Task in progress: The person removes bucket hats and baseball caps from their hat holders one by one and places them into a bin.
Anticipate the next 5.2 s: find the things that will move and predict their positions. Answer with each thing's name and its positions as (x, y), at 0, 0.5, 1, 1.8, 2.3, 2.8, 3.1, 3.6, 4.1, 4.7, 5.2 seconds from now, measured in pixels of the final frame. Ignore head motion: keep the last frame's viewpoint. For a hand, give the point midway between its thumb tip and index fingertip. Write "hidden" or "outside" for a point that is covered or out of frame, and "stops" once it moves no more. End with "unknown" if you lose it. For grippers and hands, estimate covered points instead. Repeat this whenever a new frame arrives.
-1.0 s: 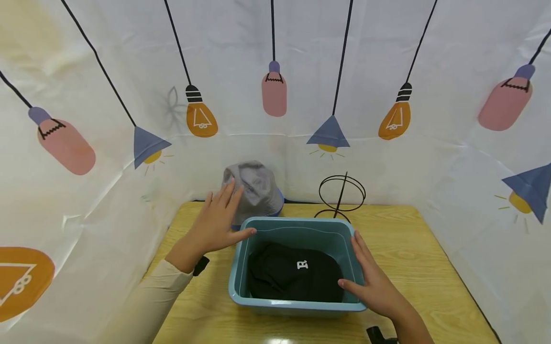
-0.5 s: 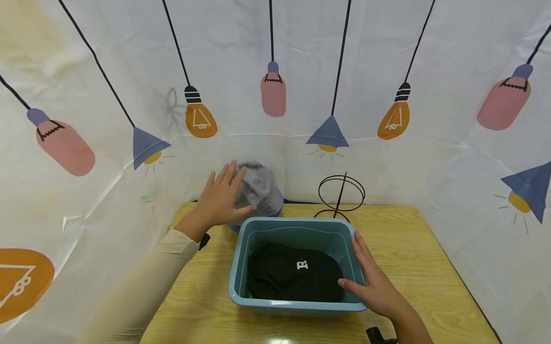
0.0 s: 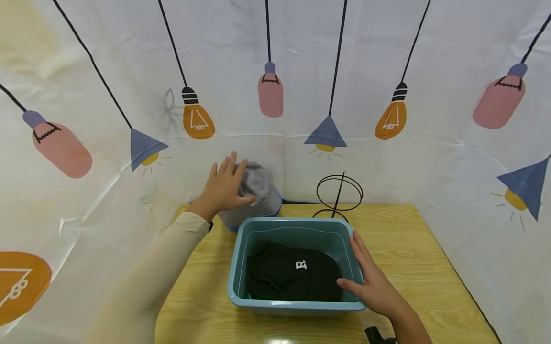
gray hat: (255, 189) (255, 189) (252, 189) (250, 186) (250, 180) (247, 170) (245, 164) (249, 158) (255, 160) (274, 178) (282, 193)
left hand: (250, 180) (251, 177) (252, 180) (249, 171) (248, 164) (237, 152) (233, 147) (237, 143) (246, 146) (264, 162) (279, 177)

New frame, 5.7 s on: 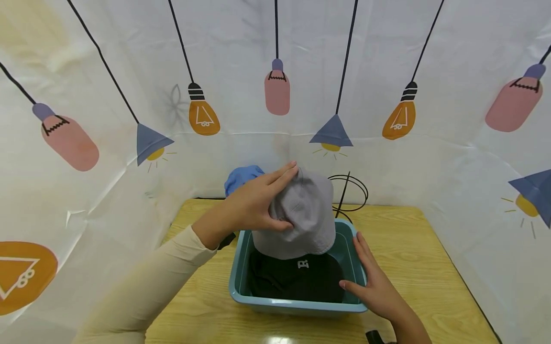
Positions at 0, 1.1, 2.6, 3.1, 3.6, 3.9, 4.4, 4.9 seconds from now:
gray hat: (296, 215) (304, 257) (303, 270) (301, 270) (300, 268) (299, 269) (302, 273) (305, 275)
left hand: (297, 198) (312, 243) (315, 268) (316, 265) (320, 258) (317, 262) (318, 272) (320, 276)

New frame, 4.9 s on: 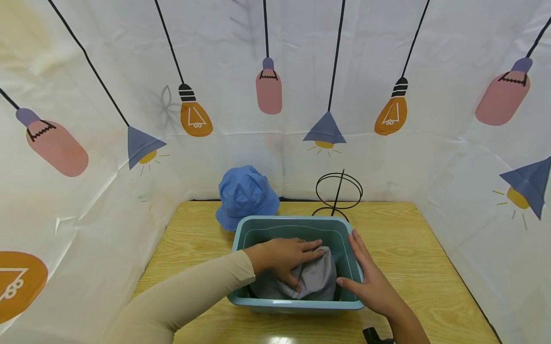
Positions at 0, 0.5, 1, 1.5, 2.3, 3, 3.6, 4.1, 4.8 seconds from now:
left hand: (316, 274) (316, 278) (316, 281) (316, 284) (319, 277) (309, 250) (285, 205) (266, 183) (258, 180)

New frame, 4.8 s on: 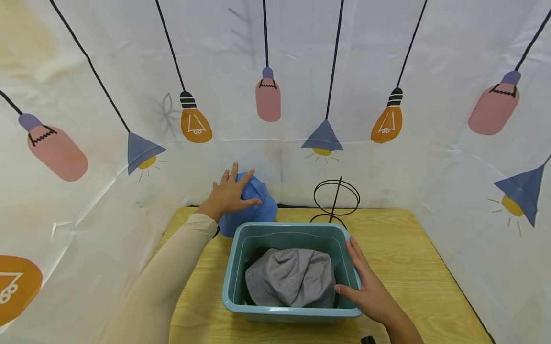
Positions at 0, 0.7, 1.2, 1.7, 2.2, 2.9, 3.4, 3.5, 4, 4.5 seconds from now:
blue bucket hat: (251, 204) (250, 204) (250, 203) (250, 201) (251, 197) hidden hidden hidden (241, 177) (248, 171)
left hand: (257, 186) (253, 186) (250, 184) (248, 179) (245, 174) unknown

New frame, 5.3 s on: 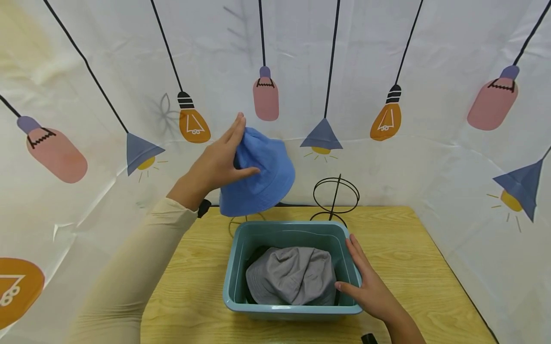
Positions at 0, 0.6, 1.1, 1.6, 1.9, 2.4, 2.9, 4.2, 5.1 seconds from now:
blue bucket hat: (257, 174) (274, 185) (286, 199) (293, 213) (297, 227) (299, 243) (292, 257) (286, 260) (287, 261)
left hand: (252, 144) (270, 156) (284, 170) (294, 182) (299, 193) (305, 207) (307, 223) (309, 236) (299, 239)

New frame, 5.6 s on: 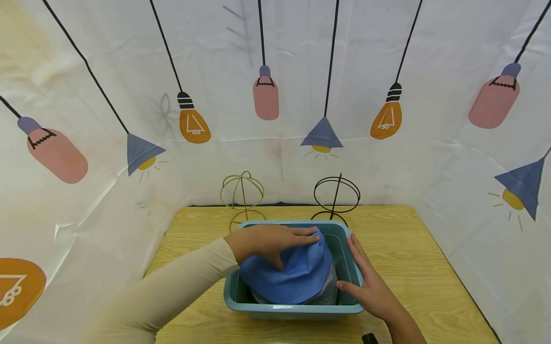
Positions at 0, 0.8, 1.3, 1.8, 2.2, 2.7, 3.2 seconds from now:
blue bucket hat: (289, 268) (292, 272) (295, 274) (297, 276) (299, 277) (299, 276) hidden
left hand: (303, 258) (307, 278) (309, 285) (310, 288) stops

